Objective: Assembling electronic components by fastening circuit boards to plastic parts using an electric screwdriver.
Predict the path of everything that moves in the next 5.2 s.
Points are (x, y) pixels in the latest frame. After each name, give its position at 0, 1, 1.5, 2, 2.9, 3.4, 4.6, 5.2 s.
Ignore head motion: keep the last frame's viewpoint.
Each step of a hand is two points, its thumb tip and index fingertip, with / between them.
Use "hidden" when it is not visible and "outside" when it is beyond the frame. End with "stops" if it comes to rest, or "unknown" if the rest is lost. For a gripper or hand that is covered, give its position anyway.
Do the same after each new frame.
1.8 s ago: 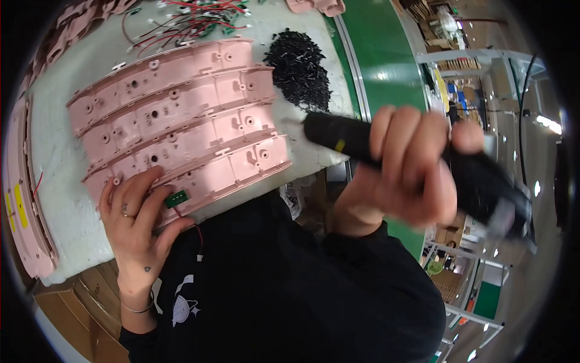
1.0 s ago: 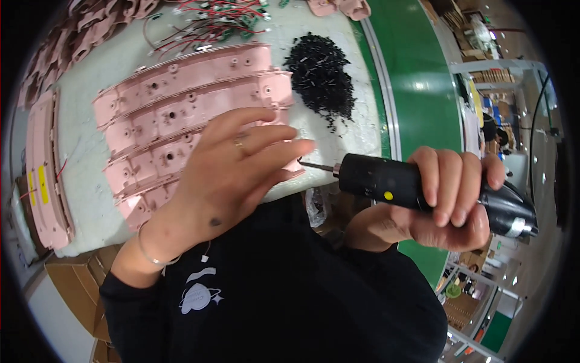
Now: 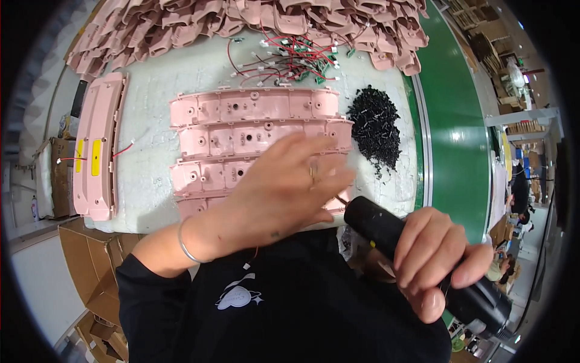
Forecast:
black electric screwdriver: (426, 261) (410, 242) (398, 254) (422, 253) (324, 243) (310, 230) (333, 257) (457, 201)
green circuit board with red wire: hidden (218, 155) (221, 89) (231, 28) (245, 174) (247, 175) (257, 172) (250, 171)
left hand: (323, 188)/(340, 166) (177, 133)/(177, 116) (264, 198)/(272, 180) (214, 42)/(222, 18) (245, 179)/(241, 172) (247, 179)/(241, 174) (238, 183)/(239, 177) (238, 177)/(238, 166)
right hand: (423, 299)/(464, 280) (429, 273)/(474, 239) (409, 289)/(447, 260) (427, 287)/(469, 259) (320, 267)/(361, 228) (305, 245)/(329, 204) (264, 251)/(258, 222) (455, 186)/(467, 171)

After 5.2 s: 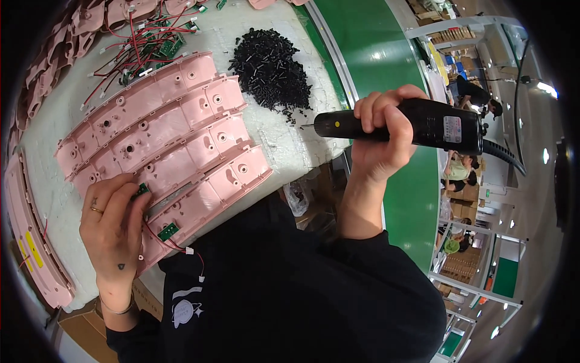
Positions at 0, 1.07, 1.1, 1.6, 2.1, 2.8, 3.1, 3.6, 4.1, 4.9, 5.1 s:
black electric screwdriver: (399, 124) (416, 181) (415, 182) (409, 215) (292, 276) (118, 290) (106, 300) (171, 247) (390, 98) (358, 231) (351, 269)
left hand: (139, 198)/(131, 189) (267, 158)/(261, 138) (265, 160)/(259, 140) (255, 174)/(238, 155) (141, 199)/(130, 178) (138, 204)/(130, 193) (136, 203)/(130, 194) (139, 201)/(130, 190) (130, 207)/(121, 182) (187, 198)/(186, 185) (180, 202)/(181, 191)
right hand: (391, 107)/(401, 84) (470, 221)/(497, 178) (470, 224)/(497, 179) (465, 267)/(502, 224) (332, 334)/(392, 321) (135, 299)/(97, 280) (122, 307)/(101, 299) (219, 287)/(89, 227) (360, 83)/(370, 62) (453, 303)/(509, 235) (422, 345)/(492, 295)

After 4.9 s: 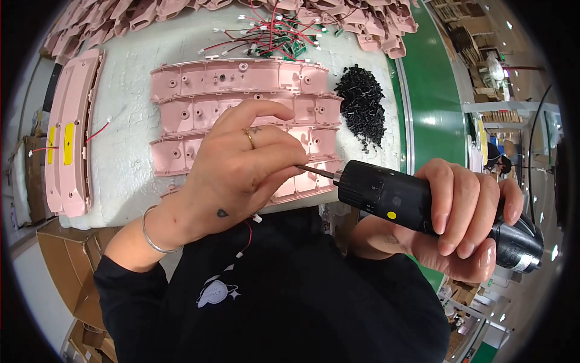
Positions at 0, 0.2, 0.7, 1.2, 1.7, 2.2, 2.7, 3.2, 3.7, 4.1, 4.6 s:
black electric screwdriver: (435, 209) (435, 222) (335, 224) (276, 203) (240, 206) (363, 172) (454, 166) (455, 176) (452, 176) (448, 172) (454, 184)
curved pink plastic housing: (195, 152) (195, 152) (195, 152) (195, 152) (226, 147) (252, 153) (255, 154) (249, 148) (239, 152) stops
left hand: (288, 169)/(302, 156) (281, 170)/(296, 159) (231, 167)/(241, 133) (216, 153)/(221, 140) (218, 155)/(221, 144) (210, 153)/(218, 145) (239, 182)/(252, 143) (253, 173)/(265, 130) (285, 172)/(302, 141) (290, 175)/(306, 146) (327, 162)/(346, 141)
right hand: (484, 256)/(510, 218) (471, 279)/(506, 239) (332, 283)/(388, 247) (273, 236)/(299, 194) (220, 245)/(252, 209) (387, 213)/(426, 153) (449, 152)/(461, 137) (455, 166)/(467, 150) (453, 168)/(465, 154) (443, 160)/(453, 145) (460, 181)/(473, 163)

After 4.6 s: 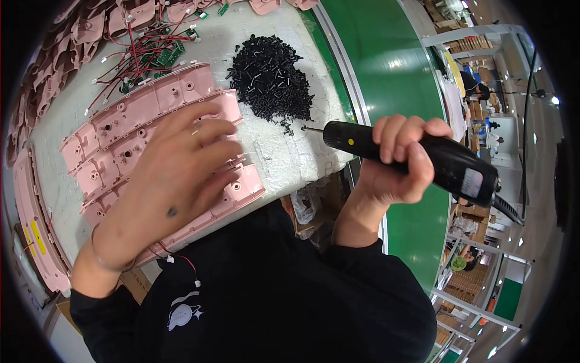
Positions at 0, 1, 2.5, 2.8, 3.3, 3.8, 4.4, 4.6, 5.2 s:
black electric screwdriver: (410, 156) (422, 160) (400, 215) (386, 203) (406, 180) (395, 186) (367, 189) (305, 196) (101, 206)
green circuit board with red wire: hidden hidden hidden hidden (116, 39) (103, 37) (63, 87) (104, 163) (129, 156)
left hand: (228, 175)/(238, 145) (295, 132)/(292, 133) (236, 189)/(240, 174) (199, 131)/(200, 89) (121, 27)/(126, 27) (102, 45)/(101, 27) (71, 97)/(68, 78) (109, 164)/(109, 154) (128, 165)/(129, 164)
right hand: (419, 149)/(436, 118) (433, 152)/(449, 128) (473, 261)/(502, 207) (443, 242)/(484, 184) (434, 198)/(463, 150) (427, 200)/(456, 146) (425, 214)/(464, 142) (376, 228)/(430, 109) (114, 202)/(58, 119)

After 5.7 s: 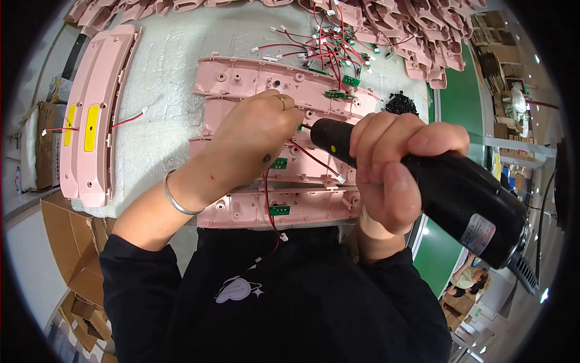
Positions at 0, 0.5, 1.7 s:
black electric screwdriver: (419, 178) (435, 180) (471, 224)
green circuit board with red wire: (299, 127) (297, 122) (322, 131)
left hand: (289, 132)/(286, 126) (281, 126)/(282, 123) (346, 134)/(352, 121)
right hand: (384, 165)/(429, 135) (354, 156)/(406, 123) (478, 218)/(492, 204)

